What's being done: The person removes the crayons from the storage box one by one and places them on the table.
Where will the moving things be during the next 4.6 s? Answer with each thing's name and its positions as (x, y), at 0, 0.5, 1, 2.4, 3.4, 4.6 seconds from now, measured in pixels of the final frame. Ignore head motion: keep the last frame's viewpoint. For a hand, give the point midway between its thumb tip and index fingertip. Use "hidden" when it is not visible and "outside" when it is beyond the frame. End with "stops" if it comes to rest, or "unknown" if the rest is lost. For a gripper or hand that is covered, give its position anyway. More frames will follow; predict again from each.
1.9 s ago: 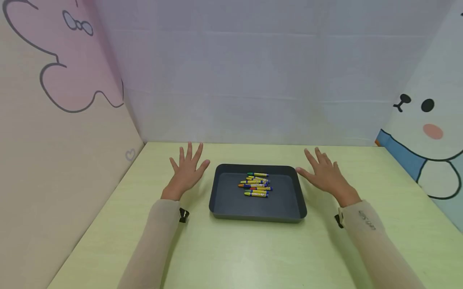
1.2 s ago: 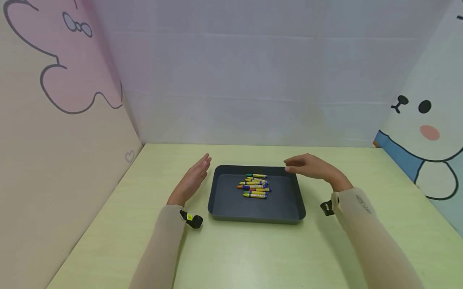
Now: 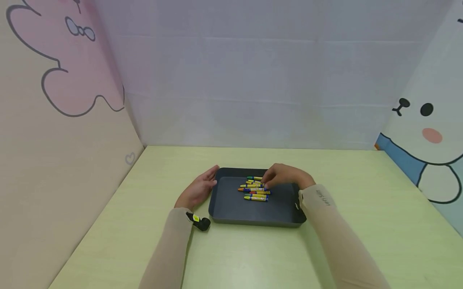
blue crayon: (255, 189) (254, 189) (254, 190) (265, 177) (294, 166) (307, 176)
right hand: (262, 185) (259, 189) (258, 190) (271, 178) (300, 169) (314, 177)

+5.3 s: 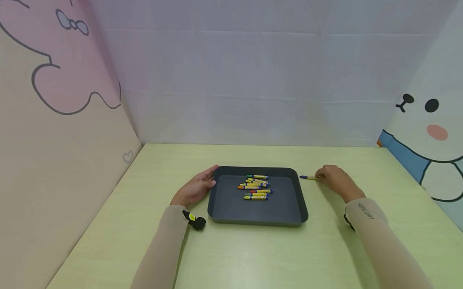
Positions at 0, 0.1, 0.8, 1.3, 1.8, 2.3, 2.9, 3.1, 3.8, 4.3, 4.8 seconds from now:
right hand: (316, 179) (315, 179) (315, 178) (318, 175) (310, 166) (291, 162) (268, 167) (263, 169) (260, 179) (258, 182) (257, 184)

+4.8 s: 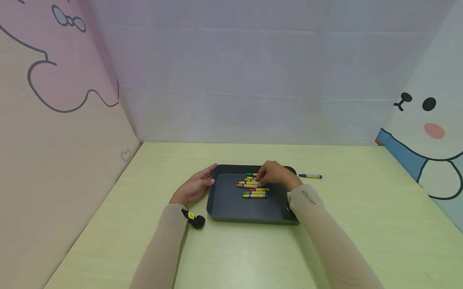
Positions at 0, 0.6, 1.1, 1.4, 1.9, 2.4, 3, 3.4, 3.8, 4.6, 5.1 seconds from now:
yellow crayon: (250, 183) (250, 181) (254, 177) (257, 173) (265, 168) (276, 164) (289, 164) (300, 167) (305, 171) (311, 177) (312, 179)
right hand: (256, 183) (256, 181) (260, 176) (265, 173) (273, 167) (284, 164) (297, 165) (308, 170) (314, 174) (320, 178) (320, 179)

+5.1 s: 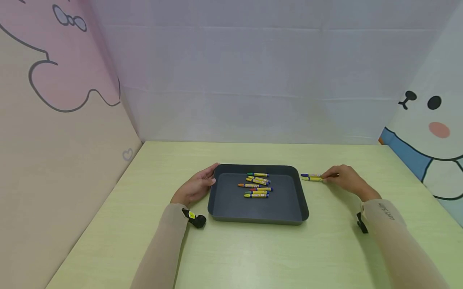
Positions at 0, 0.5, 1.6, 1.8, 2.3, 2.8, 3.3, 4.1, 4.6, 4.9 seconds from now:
right hand: (321, 179) (319, 180) (320, 176) (318, 173) (307, 166) (295, 163) (277, 163) (263, 180) (264, 187) (265, 188)

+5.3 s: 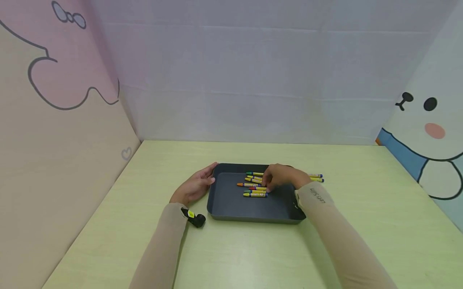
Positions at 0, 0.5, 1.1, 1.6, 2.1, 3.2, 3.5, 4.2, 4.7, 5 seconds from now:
red crayon: (260, 189) (260, 188) (260, 185) (263, 181) (271, 178) (295, 172) (302, 173) (310, 176) (311, 179) (311, 181)
right hand: (265, 189) (265, 189) (264, 185) (267, 182) (273, 179) (300, 174) (306, 175) (314, 177) (315, 181) (315, 182)

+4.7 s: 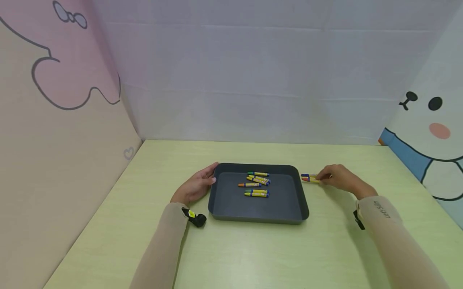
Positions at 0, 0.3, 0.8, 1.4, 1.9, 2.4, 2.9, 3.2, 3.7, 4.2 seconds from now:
right hand: (317, 182) (317, 182) (318, 182) (318, 182) (318, 182) (319, 182) (319, 182) (319, 177) (305, 165) (284, 162)

